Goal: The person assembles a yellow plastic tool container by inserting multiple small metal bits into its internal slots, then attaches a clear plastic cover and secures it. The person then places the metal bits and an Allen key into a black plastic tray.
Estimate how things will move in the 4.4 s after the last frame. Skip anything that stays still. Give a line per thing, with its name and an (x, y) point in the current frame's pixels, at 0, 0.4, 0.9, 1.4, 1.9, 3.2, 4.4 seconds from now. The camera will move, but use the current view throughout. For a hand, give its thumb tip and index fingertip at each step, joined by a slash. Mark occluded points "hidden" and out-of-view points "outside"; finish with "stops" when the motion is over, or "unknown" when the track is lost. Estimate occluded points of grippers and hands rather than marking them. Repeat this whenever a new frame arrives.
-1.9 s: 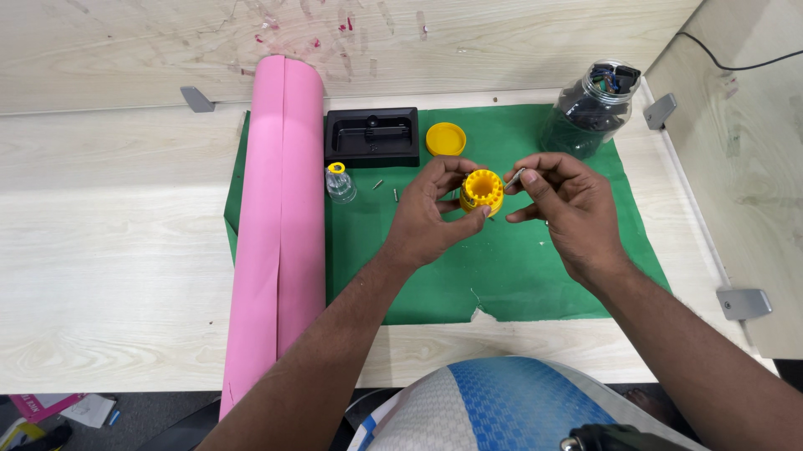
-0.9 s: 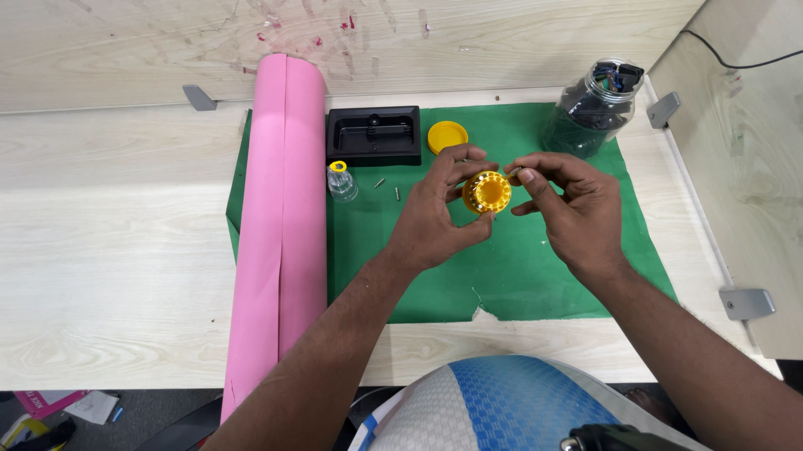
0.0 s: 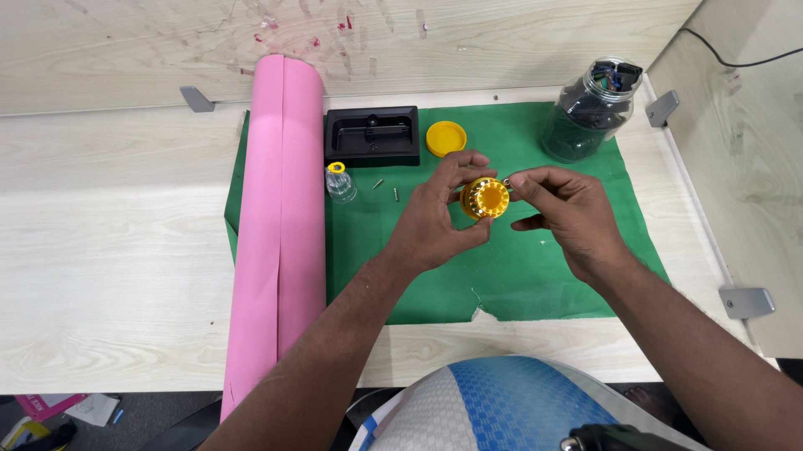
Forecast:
yellow plastic bit holder: (484, 198) (489, 196) (482, 191) (481, 194) (489, 200) (487, 205) (427, 214)
left hand: (492, 224)/(482, 159) (495, 221)/(489, 159) (489, 216)/(481, 158) (491, 220)/(486, 162) (493, 226)/(486, 168) (493, 230)/(488, 172) (445, 227)/(416, 194)
right hand: (518, 181)/(509, 183) (521, 177)/(513, 182) (529, 164)/(508, 173) (505, 190)/(497, 173) (514, 184)/(510, 173) (511, 182)/(503, 179) (475, 210)/(478, 194)

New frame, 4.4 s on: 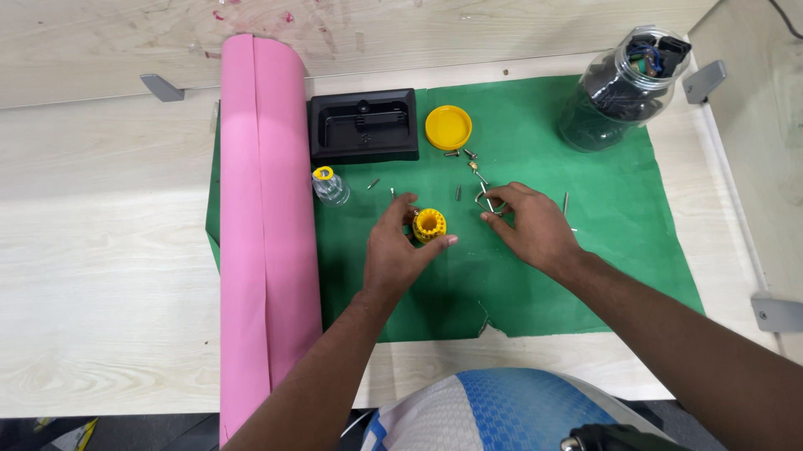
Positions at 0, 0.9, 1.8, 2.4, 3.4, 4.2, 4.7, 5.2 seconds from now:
yellow plastic bit holder: (429, 225) (433, 227) (437, 229) (449, 226) (467, 223) (459, 228) (441, 228) (445, 229)
small metal screwdriver bit: (393, 193) (399, 208) (486, 214) (490, 209) (473, 217) hidden hidden hidden
left hand: (450, 241)/(415, 201) (397, 215)/(389, 214) (438, 232)/(416, 189) (462, 255)/(450, 210) (472, 259)/(466, 206) (467, 263)/(456, 217) (452, 254)/(436, 212) (397, 198)/(389, 188)
right hand: (485, 218)/(487, 197) (479, 200)/(482, 193) (500, 214)/(484, 215) (506, 213)/(497, 198) (483, 227)/(479, 212) (486, 225)/(482, 210) (482, 250)/(481, 237) (487, 246)/(484, 238)

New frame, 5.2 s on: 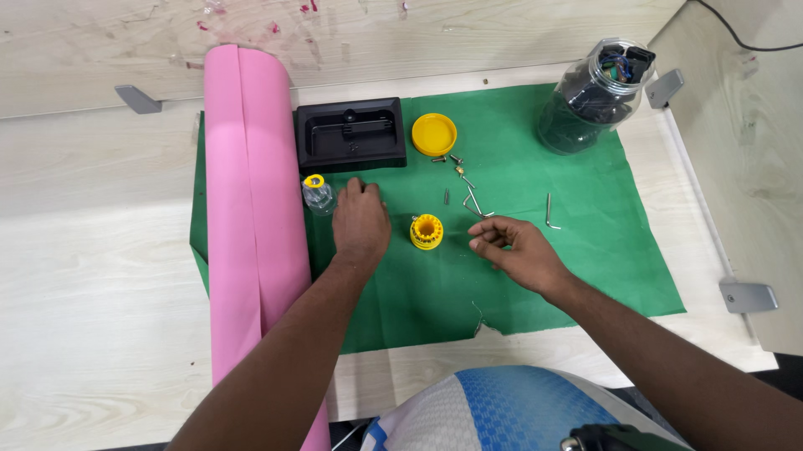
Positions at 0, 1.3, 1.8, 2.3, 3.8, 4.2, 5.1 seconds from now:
yellow plastic bit holder: (427, 232) (427, 232) (427, 232) (427, 232) (480, 220) (488, 231) (484, 233)
small metal screwdriver bit: hidden (445, 222) (459, 242) (476, 263) (512, 196) (509, 214) (498, 224)
left hand: (381, 205)/(373, 196) (442, 228)/(440, 217) (453, 244)/(454, 223) (447, 261)/(420, 202) (499, 265)/(478, 205) (507, 280)/(495, 213) (502, 280)/(491, 219)
right hand: (473, 247)/(470, 239) (460, 218)/(443, 216) (465, 245)/(461, 235) (479, 257)/(483, 256) (518, 199)/(508, 177) (518, 212)/(506, 200) (507, 220)/(499, 212)

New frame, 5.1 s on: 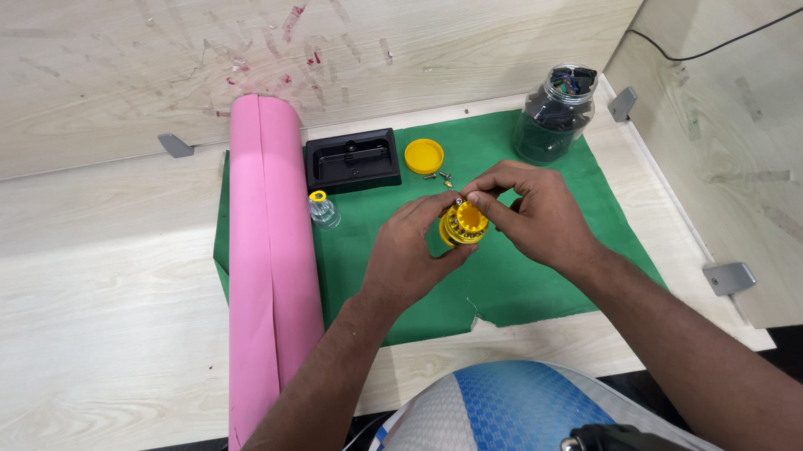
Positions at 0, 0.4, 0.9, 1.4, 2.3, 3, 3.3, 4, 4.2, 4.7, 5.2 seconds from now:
yellow plastic bit holder: (464, 223) (458, 227) (449, 235) (430, 230) (419, 214) (423, 222) (432, 241) (444, 222) (447, 225) stops
small metal screwdriver bit: (441, 208) (441, 208) (441, 208) (441, 208) (441, 208) (460, 237) (468, 250) (491, 194) (482, 193) (476, 193) (468, 203)
left hand: (473, 249)/(459, 197) (466, 254)/(454, 201) (459, 259)/(448, 211) (438, 248)/(425, 214) (414, 233)/(411, 194) (432, 240)/(422, 208) (438, 259)/(429, 225) (446, 240)/(445, 194) (445, 253)/(448, 192) (452, 257)/(449, 191) (456, 251)/(455, 192)
right hand: (473, 198)/(467, 194) (473, 198)/(469, 201) (480, 200)/(466, 201) (485, 211)/(474, 214) (453, 209)/(441, 191) (459, 245)/(457, 235) (470, 252)/(465, 243) (499, 190)/(488, 183) (491, 190)/(480, 181) (483, 193)/(477, 182) (479, 207)/(472, 197)

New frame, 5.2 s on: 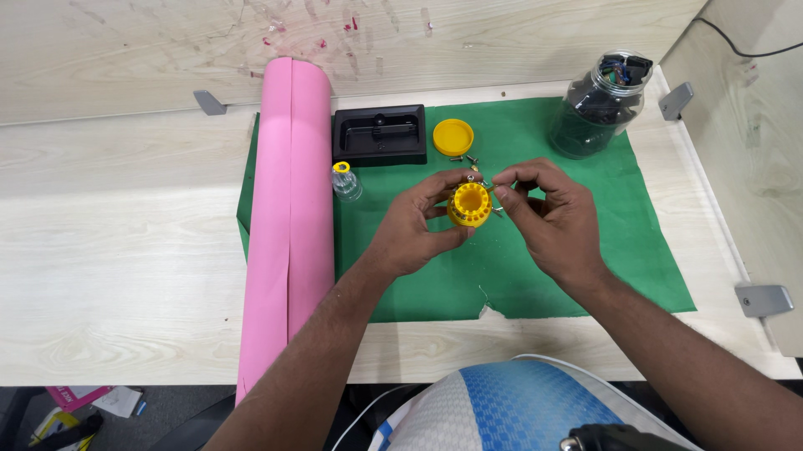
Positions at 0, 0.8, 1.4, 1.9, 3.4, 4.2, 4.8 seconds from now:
yellow plastic bit holder: (469, 204) (475, 203) (473, 205) (471, 197) (480, 196) (497, 184) (498, 181)
clear plastic cover with yellow tip: (345, 182) (345, 182) (345, 182) (345, 182) (426, 167) (447, 158) (448, 151)
left hand: (472, 236)/(477, 175) (479, 234)/(474, 162) (472, 215)/(442, 160) (384, 194)/(330, 198) (417, 159)/(438, 165) (468, 168)/(466, 153) (474, 165)/(470, 147)
right hand: (500, 192)/(495, 182) (514, 179)/(502, 176) (474, 237)/(473, 196) (471, 225)/(471, 189) (485, 225)/(484, 184) (501, 210)/(504, 166) (504, 201)/(502, 167)

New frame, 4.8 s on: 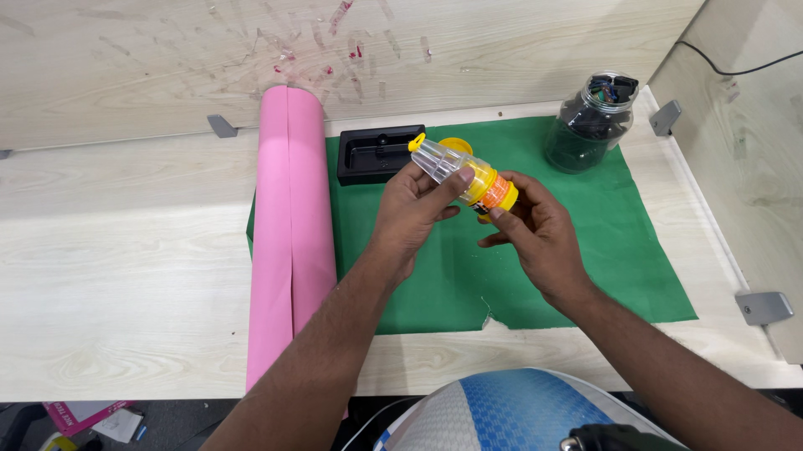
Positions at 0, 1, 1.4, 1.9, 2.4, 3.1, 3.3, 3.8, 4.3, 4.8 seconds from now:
yellow plastic bit holder: (489, 190) (494, 199) (499, 200) (511, 199) (507, 212) (501, 213) (499, 213) (498, 209) (505, 206) (500, 195)
clear plastic cover with yellow tip: (442, 163) (461, 160) (459, 164) (469, 166) (479, 167) (482, 166) (481, 167) (470, 172) (477, 165) (450, 166)
left hand: (466, 174)/(462, 160) (488, 173)/(480, 169) (497, 157)/(480, 185) (510, 169)/(493, 187) (499, 195)/(496, 147) (497, 191)/(503, 171) (481, 186)/(500, 172) (491, 202)/(496, 189) (488, 190)/(503, 196) (484, 175)/(484, 182)
right hand: (495, 209)/(493, 178) (504, 207)/(492, 192) (480, 219)/(501, 193) (492, 212)/(501, 201) (533, 184)/(493, 213) (528, 188)/(488, 217) (527, 188)/(486, 215) (516, 186)/(485, 217) (511, 195)/(488, 202) (482, 209)/(491, 184)

